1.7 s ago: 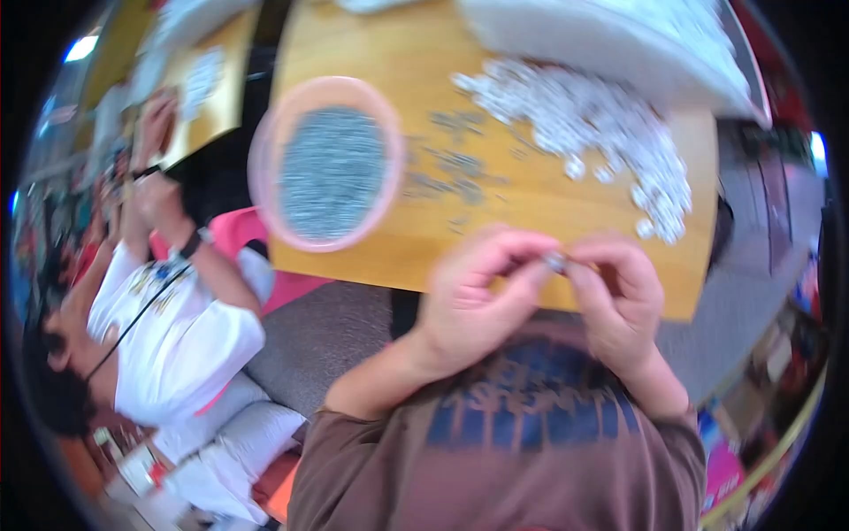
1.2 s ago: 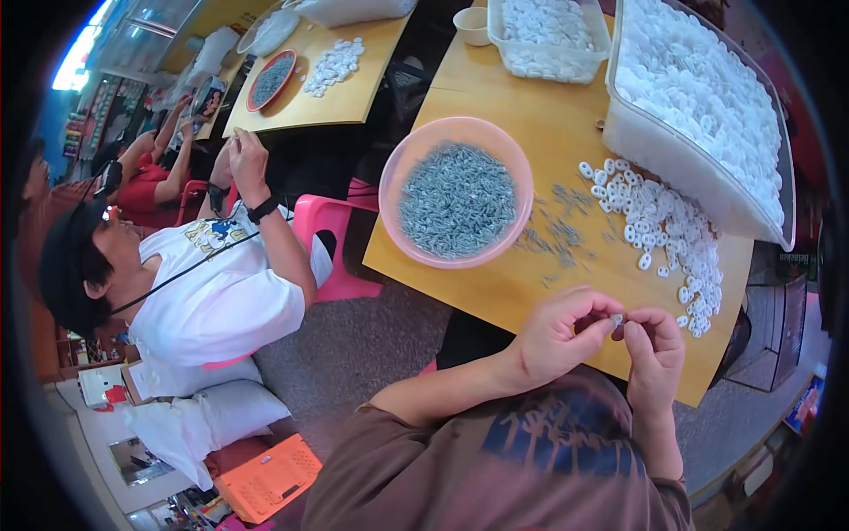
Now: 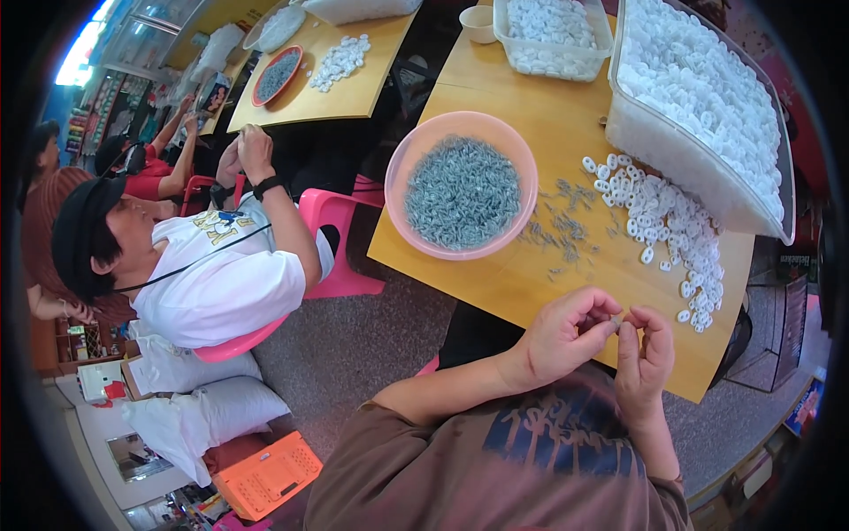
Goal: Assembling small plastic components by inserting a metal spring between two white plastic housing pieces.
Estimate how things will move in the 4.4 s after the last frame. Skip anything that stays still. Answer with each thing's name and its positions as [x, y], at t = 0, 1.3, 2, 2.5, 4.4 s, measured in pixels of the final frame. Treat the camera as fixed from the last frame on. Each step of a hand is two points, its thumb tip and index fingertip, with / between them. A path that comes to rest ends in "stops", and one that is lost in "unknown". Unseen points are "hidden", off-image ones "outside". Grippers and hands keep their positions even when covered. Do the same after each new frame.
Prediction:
left hand: [611, 327]/[614, 311] [612, 317]/[614, 306] [615, 323]/[621, 307] [609, 329]/[618, 297] [624, 339]/[633, 325]
right hand: [626, 328]/[635, 311] [627, 319]/[625, 315] [634, 315]/[629, 322] [633, 336]/[627, 321] [641, 334]/[636, 334]

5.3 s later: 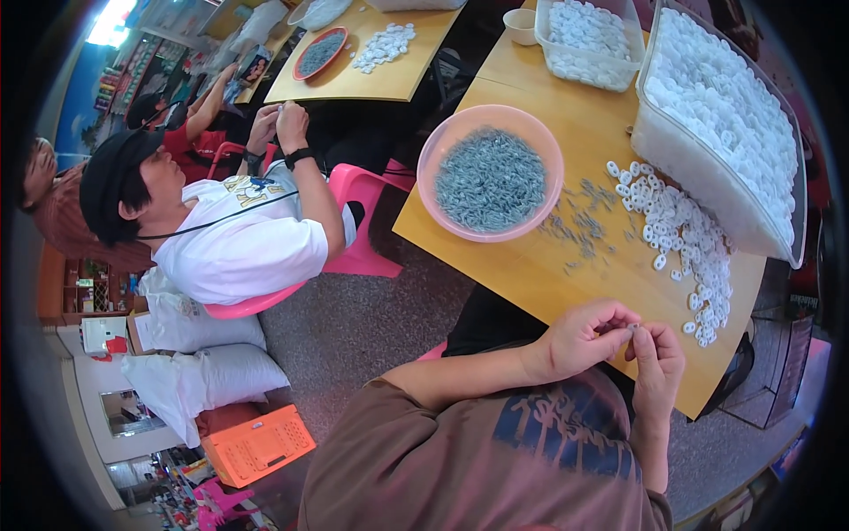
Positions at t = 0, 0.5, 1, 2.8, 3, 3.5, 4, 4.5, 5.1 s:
small white plastic plunger piece: [630, 327] [632, 330] [635, 330] [634, 331] [644, 331] [651, 340] stops
small metal spring: hidden hidden [642, 335] [642, 337] [650, 339] [657, 347] stops
white oval two-hole plastic housing: [688, 327] [688, 327] [688, 327] [678, 336] [678, 346] [682, 350] [679, 351] [678, 350] [666, 352]
left hand: [627, 337]/[637, 324] [629, 337]/[638, 325] [630, 336]/[636, 322] [634, 345]/[647, 326] [638, 339]/[651, 315] [647, 347]/[658, 321] stops
right hand: [643, 332]/[636, 334] [641, 336]/[637, 338] [648, 341]/[644, 339] [687, 337]/[684, 321] [691, 345]/[682, 323] [684, 361]/[689, 346] [677, 366]/[681, 350] [671, 369]/[681, 343] [658, 368]/[670, 346]

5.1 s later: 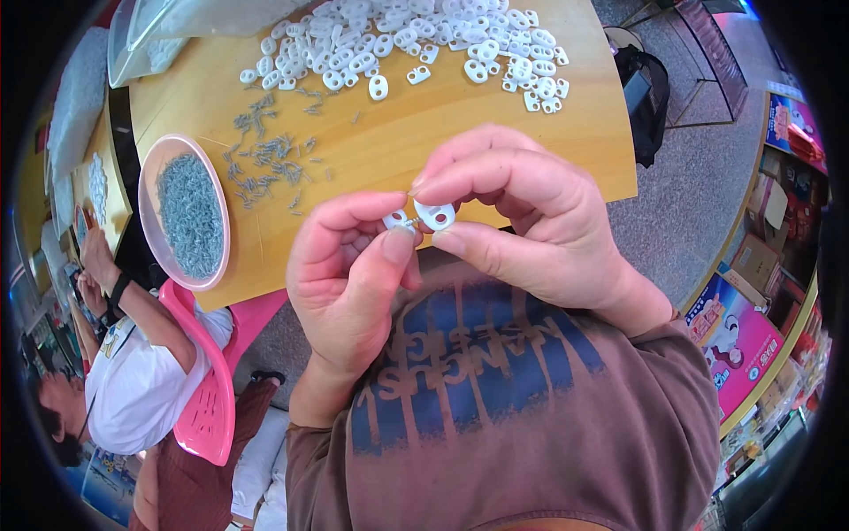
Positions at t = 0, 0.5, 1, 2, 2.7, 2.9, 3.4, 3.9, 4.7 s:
small white plastic plunger piece: [398, 220] [406, 223] [406, 226] [408, 236] [412, 242] [414, 242] [420, 242] [429, 236] [422, 233]
white oval two-hole plastic housing: [434, 214] [435, 218] [432, 221] [433, 227] [438, 233] [439, 234] [442, 235] [449, 230] [437, 217]
left hand: [398, 237]/[388, 195] [408, 243]/[396, 198] [405, 246]/[381, 205] [403, 258]/[385, 208] [411, 269]/[387, 217] [411, 268]/[387, 217] [416, 267]/[394, 219] [432, 270]/[405, 219] [434, 256]/[390, 212]
right hand: [455, 235]/[432, 198] [452, 238]/[431, 206] [449, 240]/[430, 203] [448, 250]/[431, 212] [452, 260]/[436, 218] [454, 260]/[435, 221] [458, 260]/[434, 222] [465, 257]/[439, 219] [472, 219]/[434, 199]

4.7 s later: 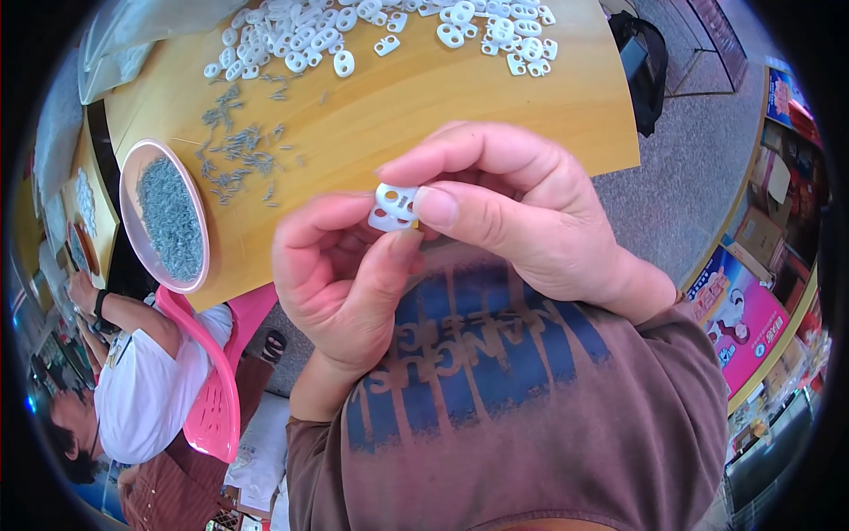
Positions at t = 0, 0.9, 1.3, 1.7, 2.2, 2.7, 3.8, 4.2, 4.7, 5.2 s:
small white plastic plunger piece: [390, 220] [400, 233] [396, 236] [405, 235] [403, 241] [398, 235] [400, 247] [402, 242] [401, 270] [391, 274]
white oval two-hole plastic housing: [399, 202] [396, 204] [395, 210] [399, 211] [401, 215] [400, 210] [404, 224] [403, 218] [406, 244] [392, 250]
left hand: [406, 244]/[352, 200] [417, 257]/[359, 232] [408, 259]/[351, 222] [415, 258]/[348, 199] [413, 256]/[341, 201] [408, 255]/[355, 217] [423, 270]/[355, 214] [417, 274]/[358, 209] [411, 295]/[356, 242] [403, 302]/[339, 246]
right hand: [440, 201]/[395, 182] [434, 204]/[390, 188] [435, 207]/[388, 197] [436, 212]/[392, 204] [432, 227]/[394, 203] [431, 219]/[396, 196] [433, 238]/[400, 217] [430, 233]/[398, 205] [434, 279]/[392, 229] [418, 281]/[375, 229]

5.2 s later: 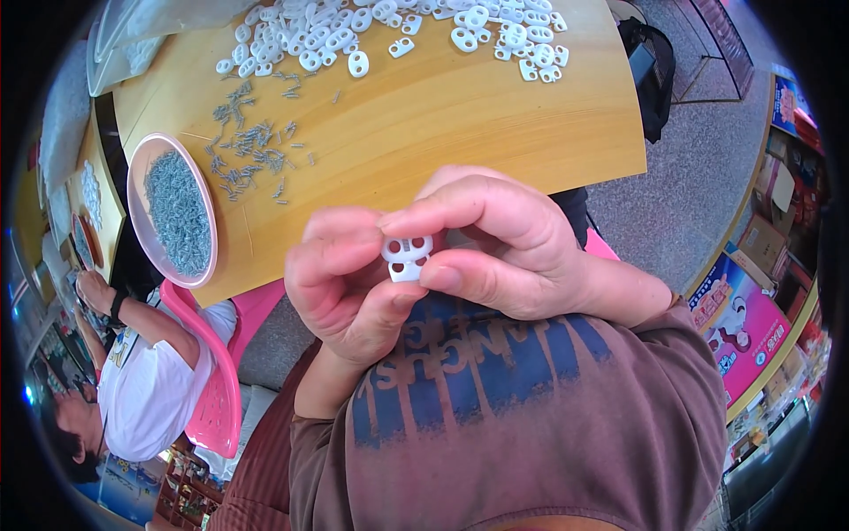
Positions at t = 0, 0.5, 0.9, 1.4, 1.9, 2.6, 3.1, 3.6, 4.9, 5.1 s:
small white plastic plunger piece: [406, 271] [399, 273] [401, 266] [395, 264] [404, 252] [403, 246] [404, 242] [408, 235] hidden hidden
white oval two-hole plastic housing: [407, 247] [403, 251] [405, 250] [395, 251] [400, 243] [400, 230] [403, 225] [407, 227] hidden hidden
left hand: [416, 299]/[354, 242] [410, 301]/[358, 249] [409, 293]/[357, 249] [406, 290]/[354, 246] [417, 278]/[362, 236] [418, 270]/[346, 230] [410, 267]/[354, 212] [415, 256]/[375, 220] [77, 262]/[96, 210] outside/[431, 520]
right hand: [432, 278]/[392, 226] [425, 289]/[395, 235] [424, 292]/[393, 231] [422, 276]/[389, 222] [434, 268]/[399, 216] [441, 247]/[394, 202] [435, 264]/[401, 202] [436, 250]/[418, 210] [474, 171]/[466, 150] [462, 181]/[454, 165]

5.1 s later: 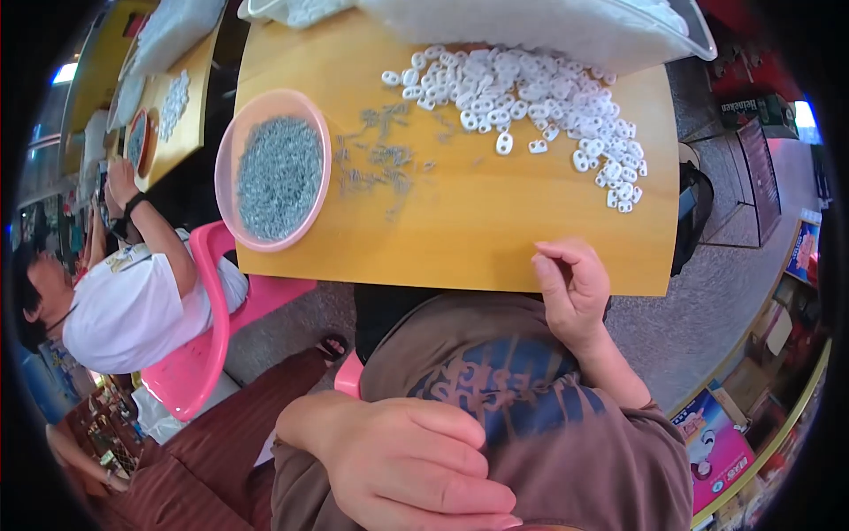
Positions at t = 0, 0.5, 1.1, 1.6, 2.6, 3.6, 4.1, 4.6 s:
small white plastic plunger piece: [537, 146] [537, 146] [537, 146] [537, 146] hidden [448, 286] [441, 285] [426, 288]
left hand: [464, 526]/[487, 504] outside [458, 473]/[473, 461] [478, 254]/[483, 247] [533, 179]/[535, 166] [441, 287]/[443, 280] [431, 288]/[433, 279] [415, 295]/[427, 266]
right hand: [540, 263]/[541, 250] [536, 258]/[537, 248] [532, 259]/[534, 249] [522, 268]/[528, 263] [526, 272]/[529, 264] [502, 210]/[495, 193] [491, 183]/[474, 154] [488, 187]/[489, 184]

